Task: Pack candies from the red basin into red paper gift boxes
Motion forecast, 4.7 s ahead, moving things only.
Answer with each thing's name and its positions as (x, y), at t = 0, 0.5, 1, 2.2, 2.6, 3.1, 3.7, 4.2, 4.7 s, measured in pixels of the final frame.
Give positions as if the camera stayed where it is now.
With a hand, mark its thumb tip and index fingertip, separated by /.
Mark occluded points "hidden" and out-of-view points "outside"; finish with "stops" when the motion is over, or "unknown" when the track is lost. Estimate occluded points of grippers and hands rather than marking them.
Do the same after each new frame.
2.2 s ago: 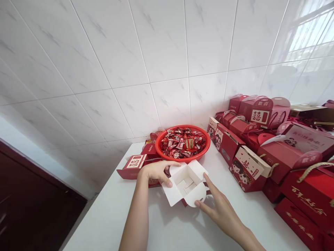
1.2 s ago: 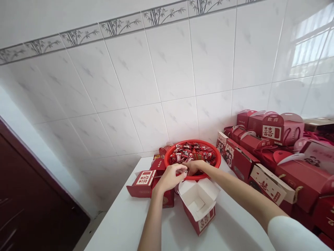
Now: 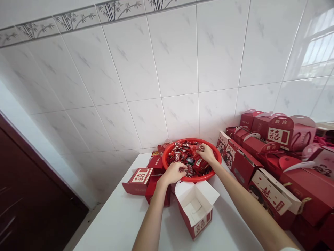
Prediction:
bunch of red-orange candy packets: (199, 149) (200, 149) (199, 149) (201, 144) (197, 145) (193, 147) (194, 148) (199, 143) (203, 143)
left hand: (186, 173)/(190, 169) (192, 178)/(192, 165) (191, 178)/(193, 166) (191, 156)/(194, 151) (195, 155)/(193, 148) (193, 150)/(194, 146) (191, 144)/(190, 153) (199, 153)/(198, 154) (191, 151)/(190, 144)
right hand: (196, 150)/(199, 149) (197, 150)/(199, 149) (197, 150)/(199, 148) (201, 143)/(203, 144) (197, 148)/(198, 142) (196, 147)/(195, 141) (193, 150)/(198, 148) (198, 143)/(197, 143) (202, 141)/(202, 143)

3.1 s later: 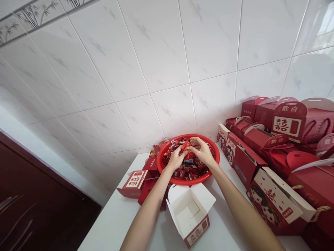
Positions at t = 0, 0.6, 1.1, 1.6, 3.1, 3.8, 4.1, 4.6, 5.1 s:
bunch of red-orange candy packets: (187, 146) (187, 149) (192, 143) (197, 141) stops
left hand: (188, 150)/(189, 145) (184, 144)/(184, 153) (193, 153)/(192, 154) (185, 151)/(185, 142) (188, 175)/(187, 165) (183, 160)/(184, 149) (186, 169)/(190, 169) (199, 174)/(193, 174) (200, 176)/(194, 178)
right hand: (190, 146)/(189, 140) (185, 152)/(192, 147) (190, 143)/(191, 142) (196, 139)/(197, 142) stops

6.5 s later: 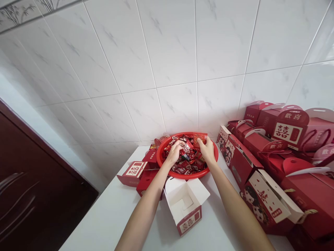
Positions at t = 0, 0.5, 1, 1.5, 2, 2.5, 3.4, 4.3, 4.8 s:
red gift box with white label: (186, 206) (186, 206) (186, 206) (186, 206) (186, 206) (186, 206) (185, 208) (185, 209) (183, 214)
bunch of red-orange candy packets: (200, 139) (195, 141) (194, 142) (202, 140) (197, 144) (204, 140) (199, 163) (176, 219) (176, 219)
red and white wrapped candy: (185, 146) (186, 146) (185, 144) (194, 142) (189, 148) (195, 140) (191, 173) hidden hidden
left hand: (181, 147)/(184, 146) (184, 145)/(186, 143) (188, 146)/(187, 144) (185, 146)/(179, 143) (184, 143)/(183, 141) (193, 165)/(193, 163) (170, 191)/(171, 185) (163, 215)/(170, 194) (162, 221)/(169, 201)
right hand: (199, 138)/(200, 140) (189, 143)/(193, 140) (188, 143)/(190, 139) (197, 139)/(198, 138) (192, 146)/(191, 142) (198, 140)/(199, 138) (192, 171)/(188, 162) (184, 177)/(188, 178) (199, 207)/(202, 200)

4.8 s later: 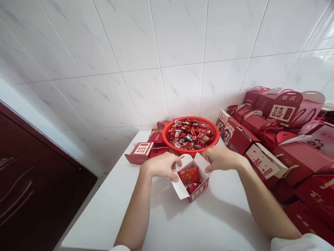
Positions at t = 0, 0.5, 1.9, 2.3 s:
red gift box with white label: (192, 179) (196, 185) (198, 183) (199, 183)
left hand: (178, 182)/(180, 169) (192, 192)/(191, 173) (197, 174)/(197, 161) (199, 181)/(196, 174)
right hand: (207, 171)/(210, 165) (207, 195)/(200, 181) (204, 175)/(202, 169) (204, 175)/(203, 166)

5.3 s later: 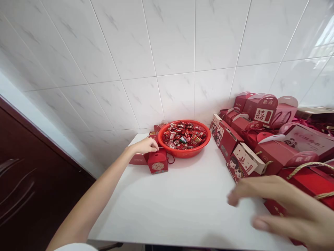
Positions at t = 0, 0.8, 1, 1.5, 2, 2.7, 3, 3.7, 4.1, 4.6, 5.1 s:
red gift box with cord handles: (158, 161) (177, 187) (173, 183) (166, 182) (176, 183) (177, 178) (180, 172) (184, 168) (182, 146) stops
left hand: (160, 152)/(158, 153) (176, 167)/(181, 170) (179, 170)/(175, 175) (155, 195)/(172, 165) (171, 204)/(179, 162) (171, 191)/(176, 160) (175, 179)/(178, 157) (174, 164)/(172, 152) (178, 145)/(180, 146) (180, 154)/(183, 141) (184, 152)/(183, 146)
right hand: (253, 228)/(238, 209) (177, 184)/(177, 178) (188, 169)/(188, 174) (183, 182)/(183, 175) (185, 169)/(188, 172) (188, 196)/(185, 163) (188, 186)/(188, 159) (193, 163)/(192, 156) (190, 132)/(189, 132) (189, 147)/(186, 138) (190, 141)/(186, 138)

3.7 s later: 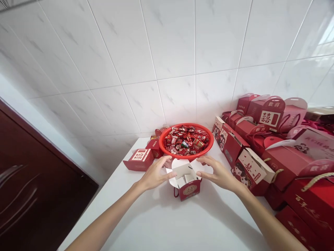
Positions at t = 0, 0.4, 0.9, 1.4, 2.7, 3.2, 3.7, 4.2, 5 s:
red gift box with cord handles: (186, 181) (184, 158) stops
handful of red wrapped candies: hidden hidden hidden hidden (189, 133) (192, 133) (196, 131) (196, 129) (196, 132)
left hand: (176, 172)/(173, 158) (180, 151)/(182, 152) (183, 160)/(185, 146) (186, 158)/(185, 151) (185, 139)/(184, 129) (184, 138)/(182, 129) (188, 157)/(192, 151) (190, 157)/(182, 157) (186, 157)/(183, 156)
right hand: (197, 172)/(195, 163) (192, 137)/(191, 137) (191, 152)/(188, 142) (193, 146)/(188, 143) (187, 134)/(187, 134) (188, 134)/(190, 132) (190, 132)/(194, 131) (192, 127)/(196, 131) (193, 133)/(195, 130)

